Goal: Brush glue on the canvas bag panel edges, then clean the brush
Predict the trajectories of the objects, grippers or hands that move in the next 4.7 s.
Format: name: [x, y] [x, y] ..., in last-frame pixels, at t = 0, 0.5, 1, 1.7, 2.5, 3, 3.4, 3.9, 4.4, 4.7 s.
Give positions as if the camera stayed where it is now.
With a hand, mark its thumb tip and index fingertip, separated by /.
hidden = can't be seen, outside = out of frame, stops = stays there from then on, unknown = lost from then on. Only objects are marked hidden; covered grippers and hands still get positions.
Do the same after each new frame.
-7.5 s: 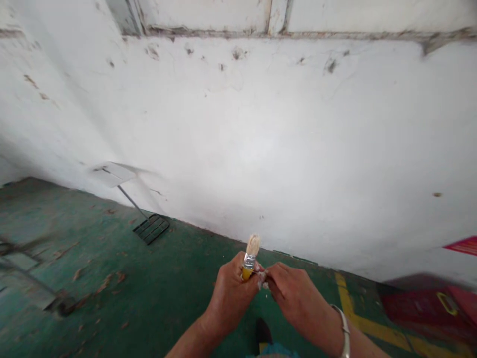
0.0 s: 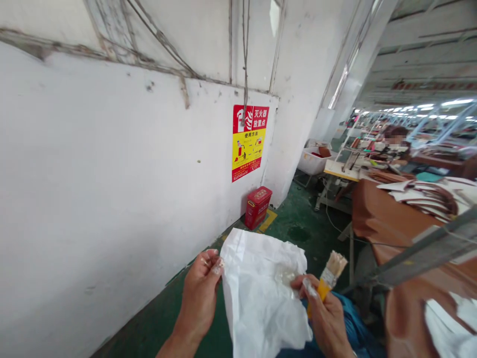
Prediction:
yellow-handled glue brush: [326, 281] [344, 314] outside [359, 304] [463, 319] [409, 294] [366, 274] [314, 250] [240, 295] [237, 279]
white wiping cloth: [262, 293] [258, 311] [227, 303] [267, 272] [337, 280] [313, 255] [332, 277] [283, 245] [222, 261] [216, 295]
white cloth scrap: hidden hidden hidden hidden [396, 312] [440, 323] outside outside hidden hidden
left hand: [222, 262]/[218, 254] [197, 255]/[193, 248] [241, 289]/[231, 276] [278, 277]/[271, 262] [293, 244]/[289, 234] [283, 237]/[282, 228] [295, 249]/[292, 241] [263, 267]/[294, 268] [221, 285]/[244, 269] [215, 302]/[246, 283]
right hand: [309, 286]/[303, 297] [311, 306]/[309, 323] outside/[253, 357] [330, 303]/[318, 285] [445, 323]/[444, 306] unknown

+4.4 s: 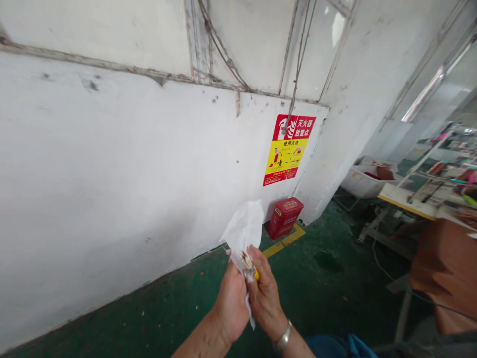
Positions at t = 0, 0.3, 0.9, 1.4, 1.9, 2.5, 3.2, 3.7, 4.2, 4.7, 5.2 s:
yellow-handled glue brush: [251, 267] [251, 259] [290, 242] [256, 248] [295, 250] [254, 255] [261, 262] [283, 256] [266, 275] [270, 274] hidden
white wiping cloth: [243, 237] [233, 262] [263, 265] [243, 267] [266, 260] [228, 288] [238, 269] [257, 284] [246, 331] [245, 337] hidden
left hand: [239, 252]/[259, 249] [232, 264]/[258, 263] [233, 278]/[257, 275] [261, 307]/[268, 292] [258, 341]/[253, 282] [247, 291]/[249, 268] [245, 282]/[234, 252] [258, 306]/[226, 257] [239, 287]/[251, 260] [248, 296]/[229, 253] [230, 281]/[254, 279]
right hand: [252, 274]/[250, 254] [249, 265]/[246, 270] [270, 250]/[269, 248] [244, 256]/[244, 258] [271, 256]/[268, 259] [248, 261]/[248, 261] [245, 273]/[242, 279] [268, 263]/[267, 274] [249, 293]/[248, 299] [251, 290]/[249, 303] unknown

